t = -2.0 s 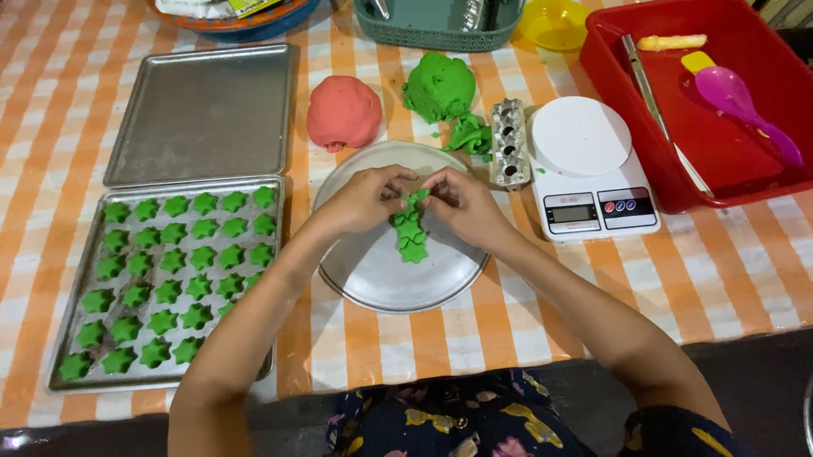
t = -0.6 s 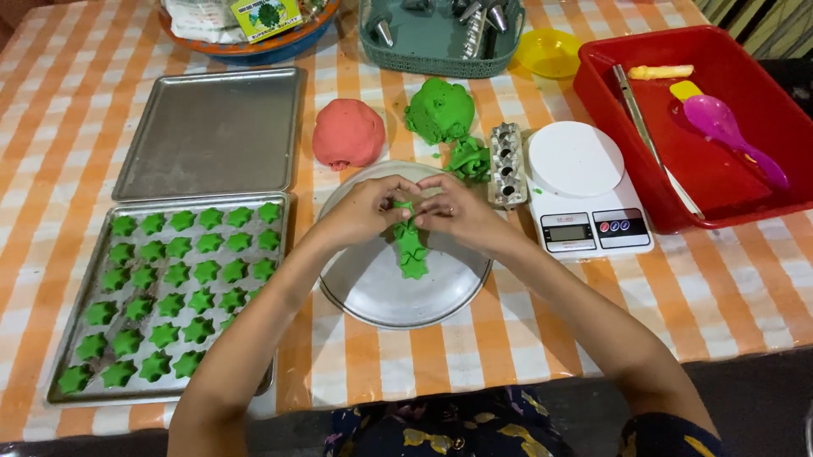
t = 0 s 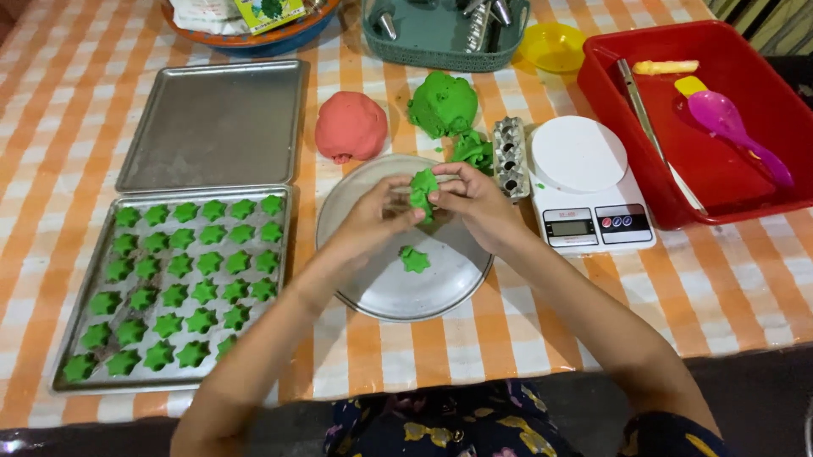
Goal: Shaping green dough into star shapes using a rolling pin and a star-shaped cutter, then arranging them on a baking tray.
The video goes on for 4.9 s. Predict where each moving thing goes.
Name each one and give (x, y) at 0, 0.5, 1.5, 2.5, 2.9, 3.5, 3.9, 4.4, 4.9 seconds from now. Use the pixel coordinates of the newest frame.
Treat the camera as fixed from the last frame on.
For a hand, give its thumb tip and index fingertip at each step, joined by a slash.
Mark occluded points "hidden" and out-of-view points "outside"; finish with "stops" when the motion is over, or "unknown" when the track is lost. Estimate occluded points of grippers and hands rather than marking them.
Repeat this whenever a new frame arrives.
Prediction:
green dough star: (422, 198) (416, 207) (410, 223) (409, 220) stops
flat green dough offcut: (424, 180) (421, 191) (425, 201) stops
left hand: (423, 211)/(410, 179) (418, 223)/(404, 185) (421, 230)/(421, 201) (420, 224)/(419, 205) (407, 216)/(410, 194) (419, 222)/(417, 203) (413, 217)/(408, 197) (422, 222)/(415, 204) (417, 221)/(405, 206)
right hand: (429, 198)/(430, 171) (430, 213)/(429, 185) (446, 204)/(440, 188) (447, 213)/(440, 199) (430, 214)/(425, 200) (426, 221)/(423, 217) (428, 218)/(423, 210) (423, 224)/(423, 218) (422, 224)/(425, 217)

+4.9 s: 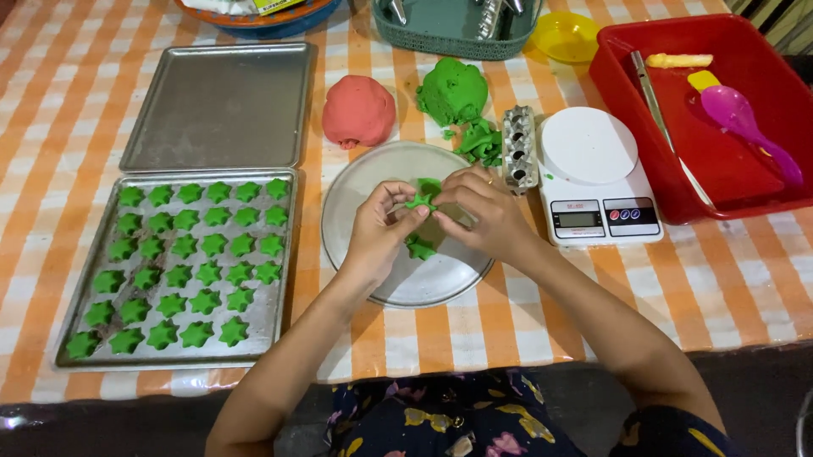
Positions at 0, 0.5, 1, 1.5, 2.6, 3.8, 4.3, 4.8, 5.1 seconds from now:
green dough star: (420, 202) (426, 202) (423, 206) (416, 197) (425, 200) (277, 284) (269, 298) stops
left hand: (425, 208)/(413, 194) (429, 211)/(427, 196) (433, 214)/(431, 201) (420, 206)/(418, 193) (432, 211)/(426, 196) (270, 290)/(266, 272) (252, 296)/(258, 286) (263, 298)/(266, 289) (268, 304)/(271, 294)
right hand: (431, 211)/(434, 204) (440, 203)/(436, 197) (433, 214)/(436, 206) (436, 209)/(433, 200) (436, 211)/(434, 185) (444, 196)/(436, 184) (442, 200)/(434, 189) (443, 218)/(428, 212) (445, 222)/(430, 215)

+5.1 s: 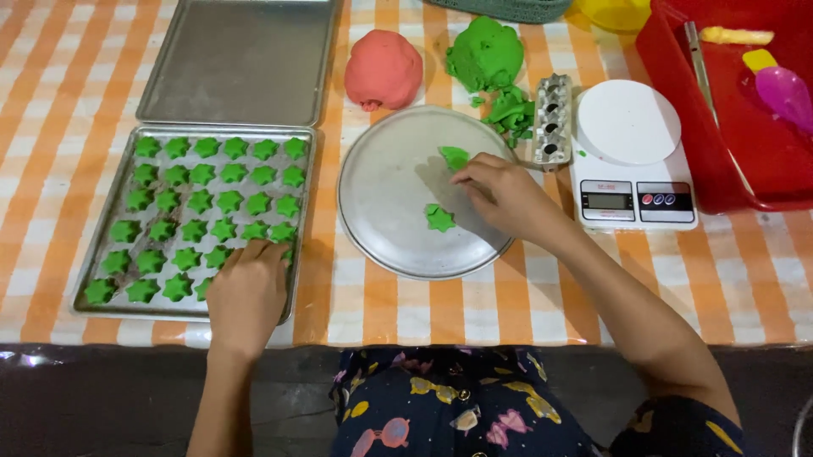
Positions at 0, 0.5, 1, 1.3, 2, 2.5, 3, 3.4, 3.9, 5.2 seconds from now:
green dough star: (441, 220) (441, 220) (445, 218) (443, 218) (407, 226) (276, 290) (277, 287) (269, 295) (269, 295) (274, 287)
empty baking tray: (241, 58) (241, 58) (241, 58) (241, 58) (241, 58) (241, 58) (241, 58) (241, 58) (241, 58) outside
left hand: (282, 262)/(284, 252) (397, 243)/(400, 223) (431, 201)/(434, 186) (445, 223)/(440, 190) (405, 229)/(413, 202) (270, 287)/(278, 272) (267, 279)/(273, 266) (215, 136)/(213, 125) (277, 130)/(267, 132) (122, 14)/(120, 41)
right hand: (468, 190)/(452, 182) (441, 235)/(436, 206) (443, 202)/(438, 197) (457, 181)/(446, 172) (466, 181)/(450, 172) (462, 184)/(448, 178) (460, 187)/(446, 178) (379, 291)/(368, 291) (275, 331)/(287, 337) (254, 315)/(269, 325)

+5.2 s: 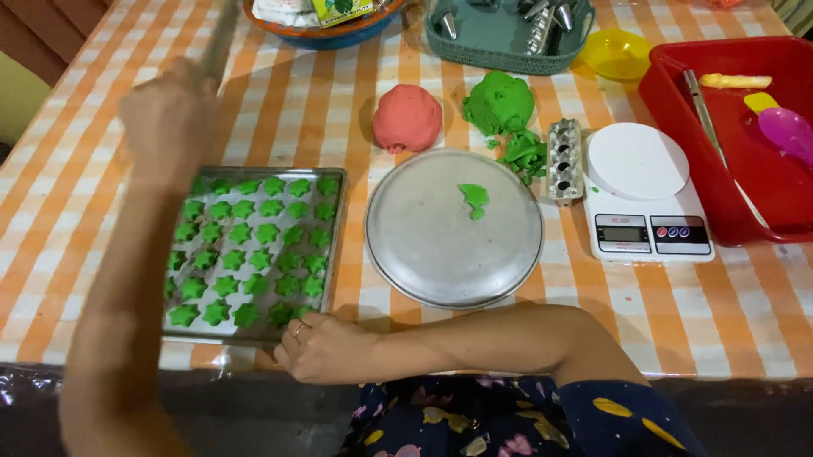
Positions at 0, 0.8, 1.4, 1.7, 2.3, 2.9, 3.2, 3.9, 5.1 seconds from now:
baking tray of green stars: (239, 254) (287, 130) (285, 113) (283, 111) (283, 109) (314, 100) (295, 112) stops
empty baking tray: (218, 51) (110, 125) (208, 264) (230, 264) (238, 258) stops
clump of green dough scraps: (523, 152) (523, 152) (523, 152) (523, 152) (523, 152) (523, 152) (523, 152) (508, 147) (590, 140)
left hand: (195, 78)/(190, 99) (69, 150)/(56, 168) (255, 319)/(258, 357) (306, 317)/(306, 322) (317, 319)/(317, 323) (321, 296)/(319, 298) (324, 299)/(316, 302) (323, 324)/(323, 325) (588, 102)/(591, 110)
right hand: (285, 339)/(298, 350) (305, 196)/(325, 205) (334, 163)/(338, 166) (340, 163)/(333, 165) (341, 158)/(334, 168) (366, 156)/(348, 161) (505, 146)/(479, 150) (529, 161)/(494, 152) (579, 164)/(565, 124)

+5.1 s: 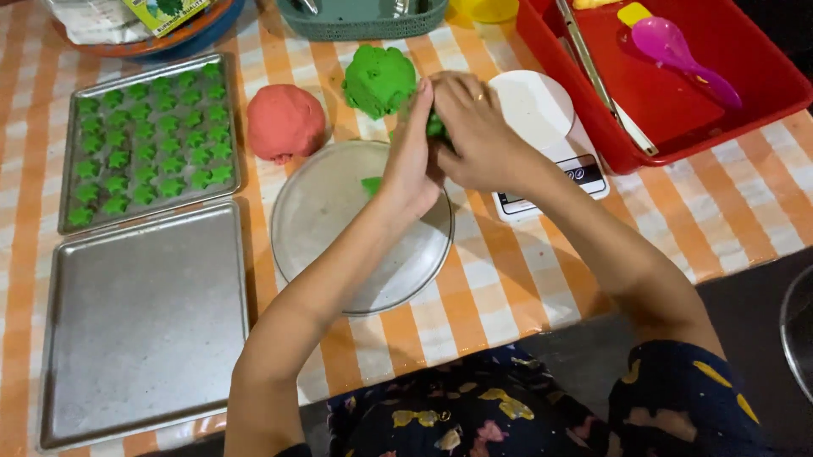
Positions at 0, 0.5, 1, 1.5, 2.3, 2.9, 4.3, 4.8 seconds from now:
clump of green dough scraps: (436, 124) (344, 154) (380, 190) (362, 197) (362, 197) (362, 197) (364, 211) (364, 213)
metal multi-star cutter: (446, 139) (446, 139) (446, 139) (461, 129) (479, 70) (440, 88) stops
left hand: (428, 81)/(442, 85) (333, 127)/(349, 131) (395, 203)/(386, 164) (451, 182)/(448, 164) (462, 98)/(474, 93) (444, 161)/(438, 146) (334, 199)/(343, 181) (311, 194)/(320, 183)
right hand: (443, 144)/(418, 106) (587, 189)/(560, 190) (608, 195)/(578, 179) (623, 196)/(602, 200) (622, 202)/(599, 203) (599, 195)/(576, 190) (375, 192)/(363, 191) (348, 220)/(337, 210)

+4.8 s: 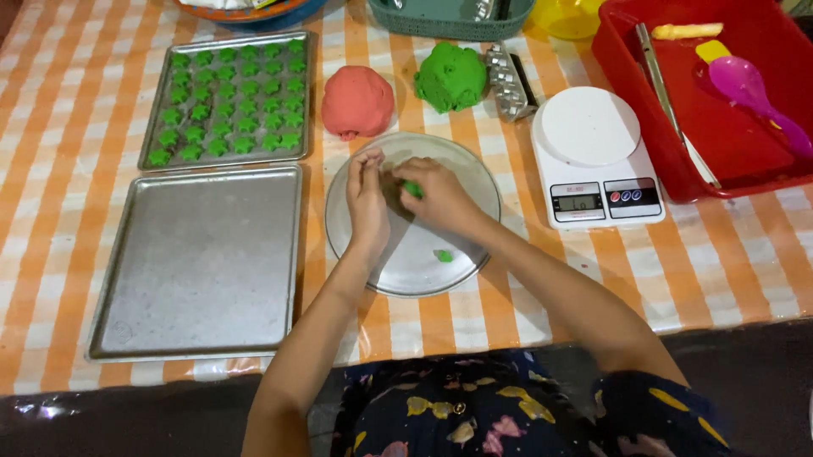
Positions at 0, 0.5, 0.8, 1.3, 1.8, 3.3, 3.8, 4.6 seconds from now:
clump of green dough scraps: (413, 190) (455, 163) (446, 176) (433, 164) (440, 159) hidden (575, 110) hidden
left hand: (370, 162)/(380, 153) (445, 270)/(454, 258) (443, 199)/(434, 186) (442, 195)/(436, 185) (446, 196)/(451, 192) (436, 202)/(454, 197) (425, 193)/(443, 188) (416, 163)/(426, 166)
right hand: (399, 194)/(390, 182) (466, 109)/(444, 143) (456, 120)/(440, 148) (444, 130)/(433, 149) (446, 132)/(452, 142) (568, 90)/(573, 94) (558, 105)/(561, 100) (404, 169)/(392, 148)

